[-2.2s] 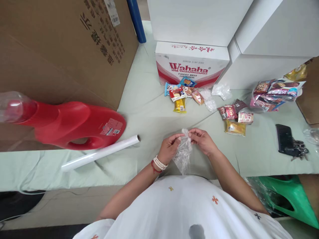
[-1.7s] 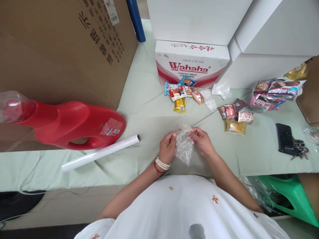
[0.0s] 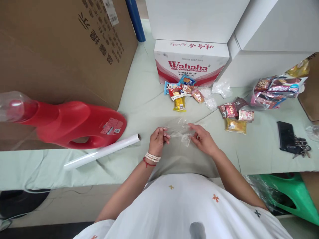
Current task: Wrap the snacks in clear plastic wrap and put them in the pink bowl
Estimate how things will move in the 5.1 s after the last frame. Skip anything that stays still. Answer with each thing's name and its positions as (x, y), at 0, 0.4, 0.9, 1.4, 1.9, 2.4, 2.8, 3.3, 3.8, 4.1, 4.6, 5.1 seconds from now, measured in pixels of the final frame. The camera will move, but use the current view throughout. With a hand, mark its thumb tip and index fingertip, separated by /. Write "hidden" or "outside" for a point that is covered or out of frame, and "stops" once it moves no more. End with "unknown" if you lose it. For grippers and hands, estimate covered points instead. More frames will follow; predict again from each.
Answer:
clear plastic wrap sheet: (179, 131) (183, 127) (203, 124) (203, 125) (185, 122) (194, 131) (188, 141) (186, 138) (184, 139) (191, 135) (189, 142) (192, 142)
yellow snack packet: (179, 104) (179, 104) (179, 104) (179, 104) (179, 104) (179, 104) (179, 104) (179, 104) (179, 104) (179, 104) (178, 103) (195, 114)
left hand: (164, 127)/(167, 131) (159, 124)/(157, 123) (187, 128)/(195, 115) (185, 128)/(188, 121) (175, 130)/(183, 122) (179, 130)/(179, 125) (174, 143)/(180, 127) (163, 138)/(164, 140) (159, 140)/(160, 135) (186, 140)/(189, 132) (178, 142)/(177, 131) (179, 144)/(175, 129)
right hand: (191, 138)/(187, 129) (212, 143)/(208, 143) (203, 153)/(200, 159) (222, 148)/(215, 142) (190, 122)/(190, 122) (188, 159)/(186, 159) (189, 141)/(185, 136) (197, 134)/(194, 127) (190, 139)/(186, 133) (190, 141)/(185, 136) (174, 102)/(186, 97) (199, 120)/(192, 109)

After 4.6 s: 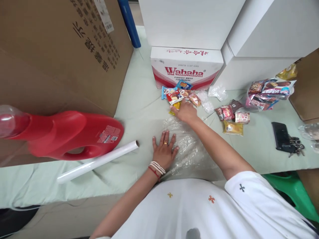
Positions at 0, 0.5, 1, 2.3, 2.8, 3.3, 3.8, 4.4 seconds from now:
clear plastic wrap sheet: (188, 146) (191, 147) (189, 148) (188, 139) (183, 142) (187, 139) (192, 141) (209, 136)
yellow snack packet: (175, 108) (193, 118) (189, 141) (188, 140) (183, 141) (188, 138) (190, 141) (209, 136)
left hand: (178, 147)/(176, 135) (179, 149)/(174, 134) (168, 156)/(175, 146) (182, 143)/(185, 140) (165, 134)/(162, 129) (182, 137)/(185, 143) (186, 140)/(181, 139) (193, 156)/(195, 149)
right hand: (172, 107)/(184, 101) (198, 124)/(190, 113) (202, 160)/(196, 147) (189, 134)/(183, 134) (193, 148)/(182, 146) (191, 151)/(185, 147) (202, 142)/(201, 141) (215, 140)/(213, 136)

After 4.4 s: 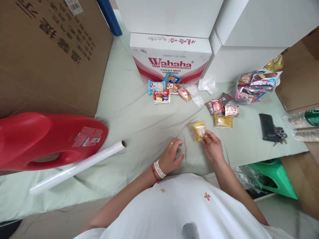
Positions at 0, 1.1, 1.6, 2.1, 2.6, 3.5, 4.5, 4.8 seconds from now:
clear plastic wrap sheet: (199, 131) (210, 123) stops
yellow snack packet: (199, 131) (210, 123) stops
clear plastic wrap sheet: (198, 100) (191, 90) (184, 141) (182, 142) (195, 141) (190, 156) stops
left hand: (183, 153)/(185, 146) (142, 168)/(145, 167) (190, 150)/(178, 128) (182, 148)/(180, 145) (168, 147)/(166, 143) (176, 162)/(174, 163) (162, 159)/(158, 158) (163, 157)/(158, 156)
right hand: (205, 135)/(203, 131) (193, 84)/(196, 86) (190, 132)/(193, 134) (188, 139)/(189, 139) (205, 138)/(207, 139) (194, 153)/(198, 151) (205, 148)/(208, 147) (214, 148)/(222, 142)

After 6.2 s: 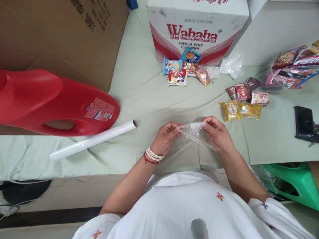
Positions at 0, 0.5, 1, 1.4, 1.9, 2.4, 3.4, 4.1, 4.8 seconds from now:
clear plastic wrap sheet: (193, 131) (190, 120) (187, 121) (187, 126) (187, 119) (192, 123) (201, 119) (183, 116) (177, 117)
left hand: (182, 128)/(179, 130) (190, 127)/(185, 132) (185, 127)/(182, 132) (182, 119)/(179, 125) (197, 129)/(190, 138) (194, 134)/(189, 139) (190, 135)/(186, 129) (173, 118)/(180, 125) (168, 120)/(176, 123)
right hand: (202, 123)/(204, 124) (199, 121)/(201, 123) (193, 135)/(195, 134) (197, 131)/(195, 134) (201, 132)/(198, 133) (203, 130)/(202, 132) (196, 141)/(195, 143) (215, 134)/(214, 137) (188, 137)/(188, 139)

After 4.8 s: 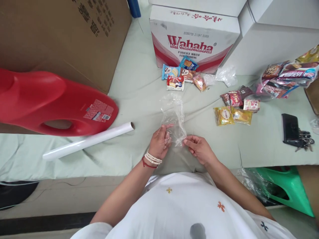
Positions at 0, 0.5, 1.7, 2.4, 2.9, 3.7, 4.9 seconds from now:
clear plastic wrap sheet: (174, 121) (182, 128) (184, 128) (182, 127) (183, 131) (187, 132) (195, 125)
left hand: (166, 123)/(173, 126) (164, 123)/(170, 130) (173, 129)/(173, 121) (177, 134)/(166, 112) (173, 135)/(183, 123) (174, 137)/(175, 120) (169, 151)/(173, 125)
right hand: (184, 139)/(184, 142) (202, 137)/(203, 141) (201, 125)/(201, 123) (190, 111)/(190, 110) (186, 120)/(186, 114) (207, 102)/(212, 106) (206, 87)/(206, 87)

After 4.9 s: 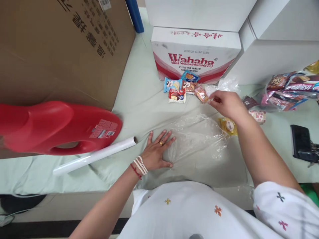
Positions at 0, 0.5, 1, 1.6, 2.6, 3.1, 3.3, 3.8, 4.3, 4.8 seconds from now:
clear plastic wrap sheet: (197, 138) (194, 139) (181, 141) (175, 141) (179, 132) (177, 135) (177, 140) (179, 139) (190, 140) (195, 147)
brown snack packet: (189, 87) (199, 83) (195, 142) (181, 142) (181, 141) (182, 140) (180, 140) (179, 139) (186, 140) (195, 147)
left hand: (172, 165)/(175, 138) (171, 165)/(174, 137) (163, 164)/(167, 134) (154, 160)/(161, 137) (156, 141)/(150, 135) (176, 147)/(182, 142) (172, 151)/(177, 149) (170, 146)/(168, 147) (182, 139)/(176, 128) (191, 158)/(199, 140)
right hand: (207, 102)/(208, 100) (201, 87)/(198, 81) (192, 140)/(189, 137) (186, 141)/(183, 132) (204, 121)/(202, 117) (181, 131)/(177, 132) (191, 146)/(177, 147) (188, 148)/(178, 146) (197, 139)/(198, 131) (194, 148)/(193, 146)

